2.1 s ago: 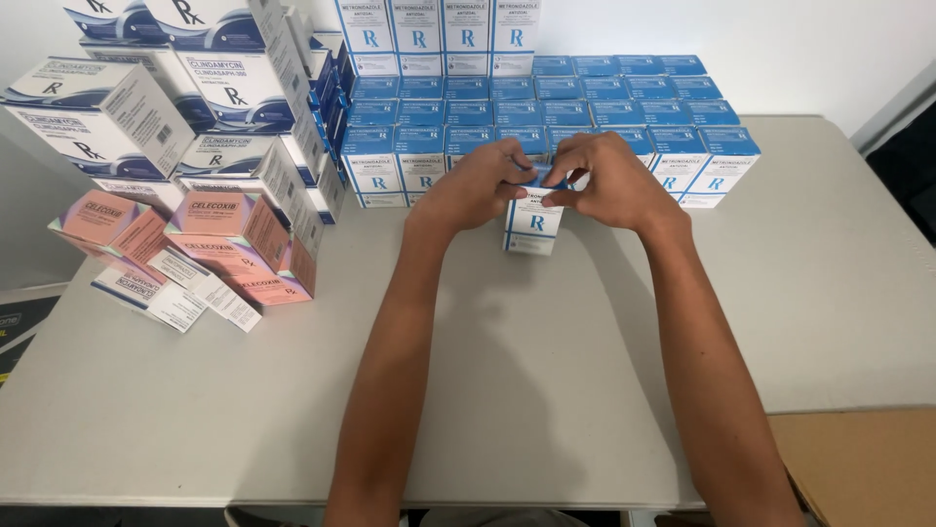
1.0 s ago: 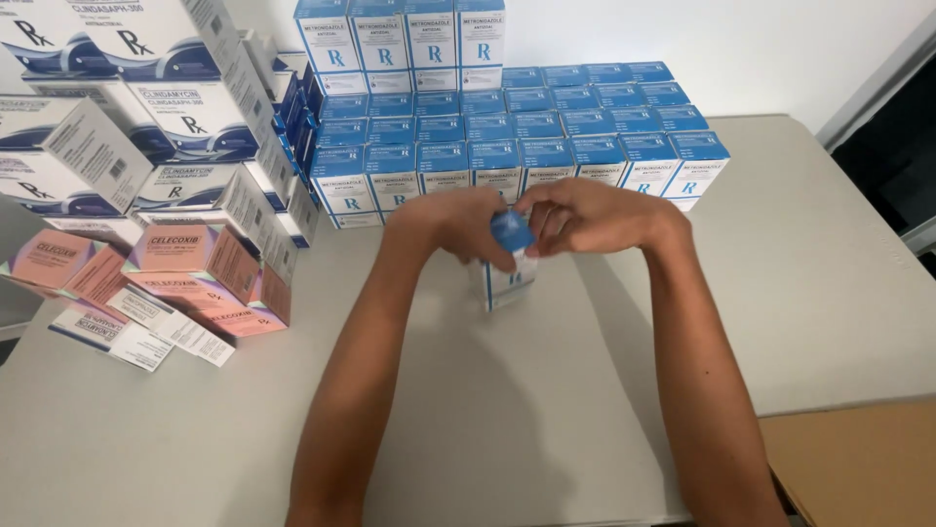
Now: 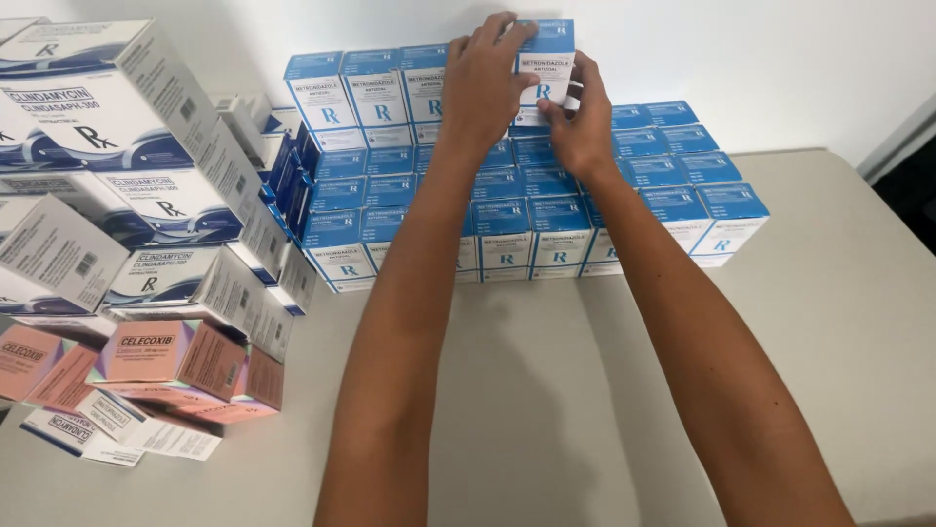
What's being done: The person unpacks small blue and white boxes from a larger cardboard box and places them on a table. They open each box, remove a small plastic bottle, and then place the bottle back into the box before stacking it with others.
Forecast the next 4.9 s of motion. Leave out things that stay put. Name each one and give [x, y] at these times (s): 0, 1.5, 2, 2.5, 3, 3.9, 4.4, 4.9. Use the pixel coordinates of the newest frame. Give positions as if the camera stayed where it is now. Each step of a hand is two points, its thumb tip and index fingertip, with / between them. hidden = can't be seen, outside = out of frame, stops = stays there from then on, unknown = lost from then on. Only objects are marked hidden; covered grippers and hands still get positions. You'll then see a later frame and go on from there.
blue and white Metronidazole box: [543, 73] [539, 88] [543, 95] stops
blue and white Metronidazole box: hidden hidden hidden hidden outside outside outside [601, 331]
left hand: [537, 80]/[535, 28] [387, 65]/[358, 50] [473, 74]/[457, 16] outside outside outside outside [562, 302]/[591, 301]
right hand: [543, 103]/[564, 51] [499, 113]/[573, 57] [609, 130]/[671, 66] outside outside outside outside [655, 297]/[641, 294]

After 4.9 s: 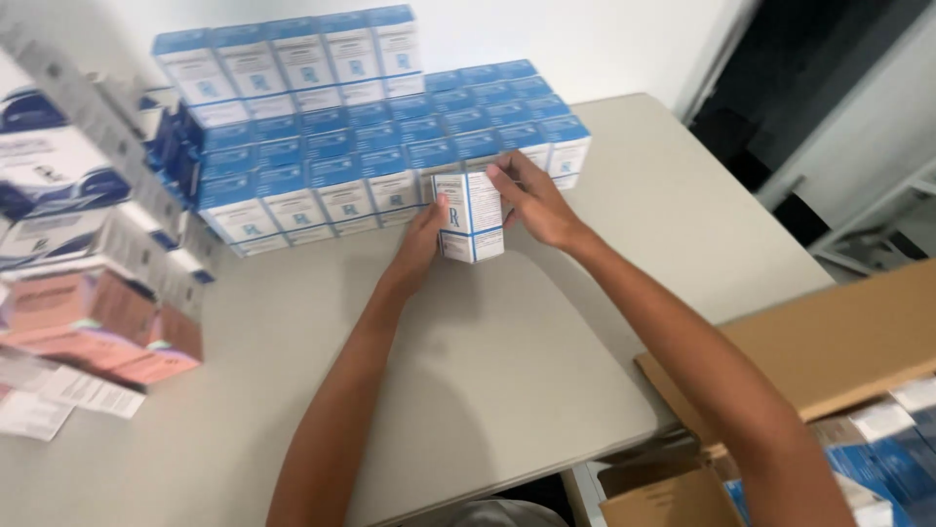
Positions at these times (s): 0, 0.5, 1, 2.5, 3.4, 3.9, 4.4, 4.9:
blue and white Metronidazole box: [469, 212] [441, 227] [446, 222] [450, 223] [434, 228] [432, 220] [442, 229] [434, 234]
left hand: [440, 197]/[466, 201] [430, 208]/[441, 205] [422, 204]/[436, 202] [441, 203]/[448, 181] [410, 233]/[435, 197] [423, 233]/[429, 189] [422, 208]/[422, 193] [410, 176]/[411, 168]
right hand: [490, 169]/[489, 177] [468, 199]/[470, 216] [458, 204]/[455, 197] [438, 253]/[467, 189] [430, 255]/[443, 205] [436, 237]/[435, 182] [446, 231]/[441, 188] [438, 256]/[456, 173]

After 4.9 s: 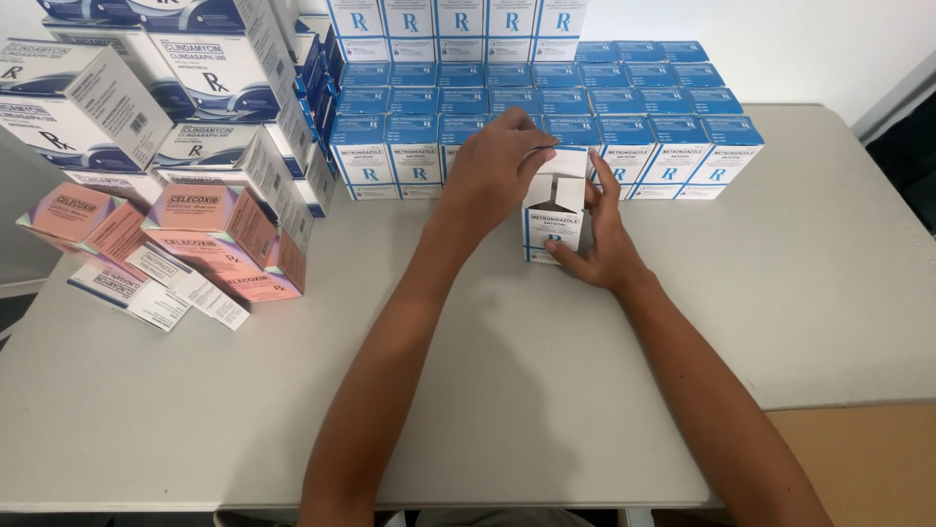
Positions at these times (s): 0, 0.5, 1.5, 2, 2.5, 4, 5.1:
blue and white Metronidazole box: [554, 218] [552, 226] [546, 240] [547, 239] [540, 201] [534, 192] [532, 195]
small clear plastic bottle: hidden hidden hidden hidden hidden [537, 175] [535, 153]
left hand: [549, 151]/[550, 143] [551, 175]/[543, 137] [547, 250]/[535, 198] [561, 222]/[541, 196] [541, 197]/[540, 156] [518, 167]/[542, 163] [513, 134]/[530, 101]
right hand: [548, 242]/[593, 157] [551, 243]/[570, 173] [549, 245]/[562, 198] [546, 252]/[570, 200] [543, 212]/[555, 170] [561, 176]/[557, 163] [537, 201]/[562, 157]

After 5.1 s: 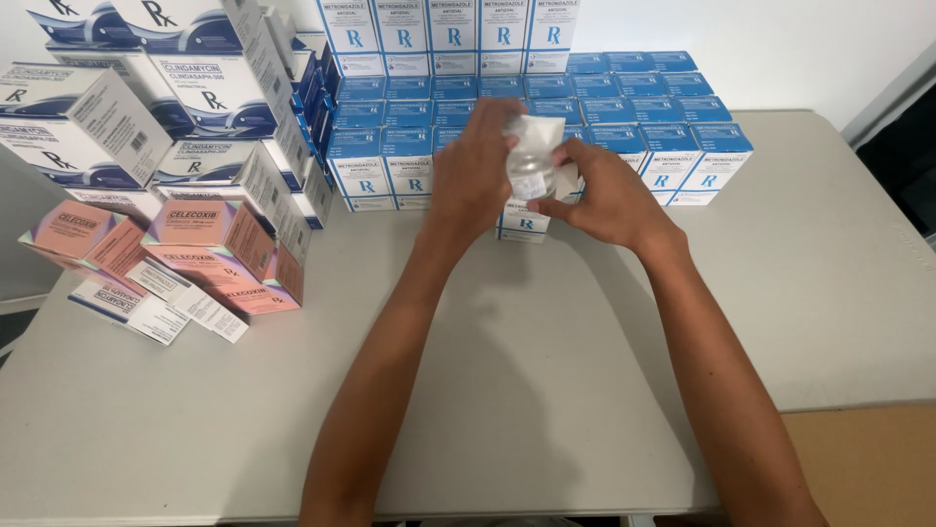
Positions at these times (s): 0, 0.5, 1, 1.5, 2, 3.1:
small clear plastic bottle: [526, 165] [520, 147] [553, 121] [550, 116] [537, 129] [523, 155]
left hand: [504, 147]/[520, 115] [497, 107]/[492, 79] [538, 136]/[521, 105] [524, 124]/[515, 111] [536, 147]/[521, 107] [519, 132]/[525, 107]
right hand: [529, 212]/[553, 168] [518, 209]/[540, 105] [536, 154]/[564, 87] [527, 176]/[563, 80] [548, 174]/[551, 94] [545, 204]/[567, 198]

